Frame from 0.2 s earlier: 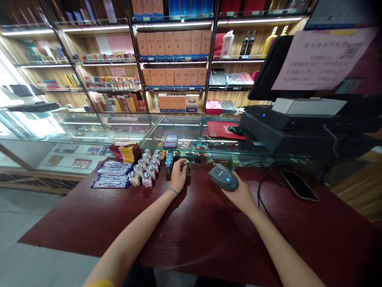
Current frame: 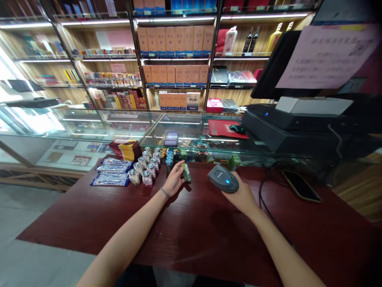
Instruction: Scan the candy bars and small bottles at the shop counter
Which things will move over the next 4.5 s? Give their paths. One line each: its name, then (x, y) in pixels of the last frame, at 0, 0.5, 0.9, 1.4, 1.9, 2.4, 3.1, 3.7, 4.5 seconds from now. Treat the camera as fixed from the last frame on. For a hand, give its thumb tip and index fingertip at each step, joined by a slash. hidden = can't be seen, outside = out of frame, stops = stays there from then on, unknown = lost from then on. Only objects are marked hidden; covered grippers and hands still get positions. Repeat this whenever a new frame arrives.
gray handheld barcode scanner: (223, 179) (205, 197) (208, 194) (239, 170) (263, 165) (266, 165) (258, 166) (228, 175) (221, 180)
green candy pack: (186, 172) (183, 173) (184, 173) (202, 175) (237, 169) (240, 166) (240, 167) hidden hidden
left hand: (184, 167)/(184, 161) (182, 166)/(184, 161) (182, 166)/(184, 161) (201, 174)/(198, 168) (235, 171)/(234, 164) (239, 169)/(236, 162) (214, 162)/(208, 155) (189, 163)/(184, 152) (188, 162)/(189, 155)
right hand: (222, 189)/(224, 177) (215, 203)/(211, 192) (216, 201)/(212, 188) (239, 180)/(242, 171) (260, 174)/(264, 166) (262, 174)/(266, 167) (254, 174)/(257, 164) (226, 183)/(228, 175) (220, 188)/(221, 180)

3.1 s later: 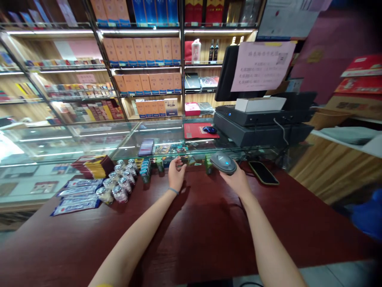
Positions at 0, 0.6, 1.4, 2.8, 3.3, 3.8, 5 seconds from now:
gray handheld barcode scanner: (223, 163) (199, 176) (193, 182) (199, 175) (223, 162) (229, 159) (223, 163)
green candy pack: (161, 167) (158, 168) (163, 169) (171, 172) (199, 172) (211, 169) (209, 167)
left hand: (186, 165)/(181, 160) (164, 170)/(158, 160) (163, 169)/(163, 163) (169, 170)/(167, 162) (200, 173)/(198, 165) (211, 174)/(209, 166) (174, 164)/(171, 160)
right hand: (220, 171)/(222, 162) (198, 184)/(199, 176) (193, 190)/(193, 182) (200, 184)/(202, 176) (221, 169)/(226, 161) (226, 168)/(230, 160) (217, 170)/(221, 164)

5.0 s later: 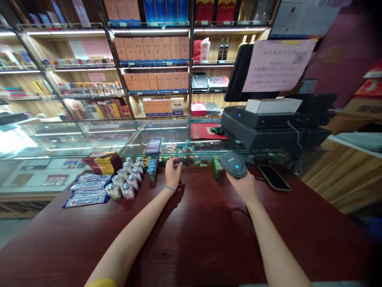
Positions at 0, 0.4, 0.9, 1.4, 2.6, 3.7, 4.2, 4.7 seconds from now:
gray handheld barcode scanner: (233, 165) (211, 174) (205, 179) (208, 179) (208, 176) hidden hidden (235, 165)
green candy pack: hidden (166, 164) (167, 164) (175, 165) (177, 168) (219, 173) stops
left hand: (181, 163)/(179, 159) (170, 163)/(167, 158) (171, 166)/(167, 159) (173, 164)/(171, 160) (176, 164)/(177, 159) (220, 177)/(216, 171) (221, 178)/(216, 171) (211, 179)/(206, 169)
right hand: (226, 172)/(230, 166) (208, 181)/(210, 173) (203, 186)/(204, 178) (205, 186)/(207, 177) (209, 184)/(211, 175) unknown

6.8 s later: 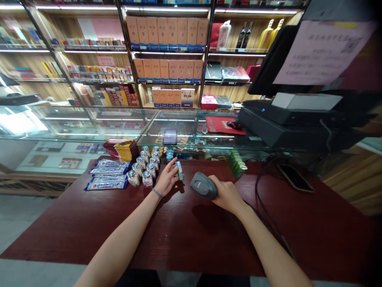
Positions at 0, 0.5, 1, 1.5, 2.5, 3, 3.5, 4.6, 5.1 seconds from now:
gray handheld barcode scanner: (204, 186) (239, 164) (258, 161) (263, 161) (238, 164) (211, 177) (211, 179) (209, 183) (242, 164)
blue-green candy pack: (180, 171) (202, 162) (221, 156) (224, 156) hidden hidden hidden hidden hidden
blue-green candy pack: hidden hidden hidden hidden hidden (166, 159) (171, 162) (177, 166) (195, 167)
left hand: (178, 167)/(177, 158) (206, 162)/(200, 157) (224, 156)/(219, 153) (225, 156)/(223, 153) (188, 159)/(186, 154) (174, 166)/(170, 154) (173, 163)/(172, 158) (177, 164)/(175, 156) (197, 166)/(193, 160)
right hand: (212, 193)/(208, 183) (236, 171)/(242, 163) (252, 167)/(259, 162) (256, 167)/(263, 163) (235, 172)/(240, 165) (213, 184)/(214, 175) (215, 186)/(213, 177) (217, 190)/(213, 180) (238, 172)/(244, 164)

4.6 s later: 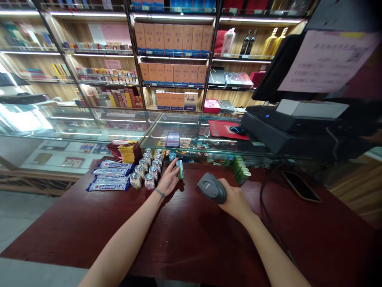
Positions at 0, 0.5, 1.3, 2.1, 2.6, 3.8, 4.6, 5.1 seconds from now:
gray handheld barcode scanner: (212, 188) (246, 170) (272, 168) (270, 168) (247, 171) (212, 188) (201, 196) (212, 186)
blue-green candy pack: (180, 169) (199, 171) (231, 162) (230, 163) hidden hidden hidden hidden
blue-green candy pack: hidden hidden hidden hidden hidden (176, 165) (177, 167) (185, 170)
left hand: (180, 167)/(178, 159) (200, 170)/(196, 164) (230, 165)/(229, 160) (227, 167)/(226, 161) (192, 163)/(188, 156) (176, 165)/(176, 158) (177, 164)/(177, 156) (183, 168)/(179, 162)
right hand: (220, 196)/(216, 186) (243, 178)/(249, 170) (264, 174)/(272, 171) (262, 174)/(270, 171) (241, 177)/(247, 168) (215, 194)/(213, 182) (211, 201)/(206, 190) (220, 193)/(218, 184)

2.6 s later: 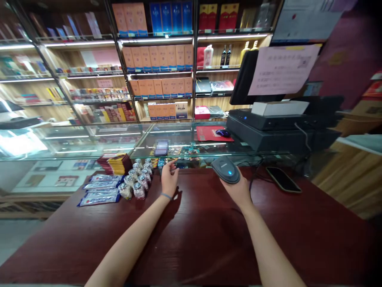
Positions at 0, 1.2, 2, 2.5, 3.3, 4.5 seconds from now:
gray handheld barcode scanner: (226, 170) (197, 190) (188, 199) (197, 188) (236, 174) (245, 165)
blue-green candy pack: hidden (164, 172) (165, 174) (172, 176) (212, 168) (218, 168)
left hand: (178, 168)/(174, 162) (163, 172)/(164, 166) (164, 171)/(165, 163) (169, 174)/(167, 169) (213, 170)/(210, 165) (202, 167)/(198, 161)
right hand: (221, 177)/(226, 167) (201, 195)/(198, 184) (197, 203)/(192, 192) (205, 194)/(202, 185) (236, 181)/(239, 174) (248, 171)/(250, 167)

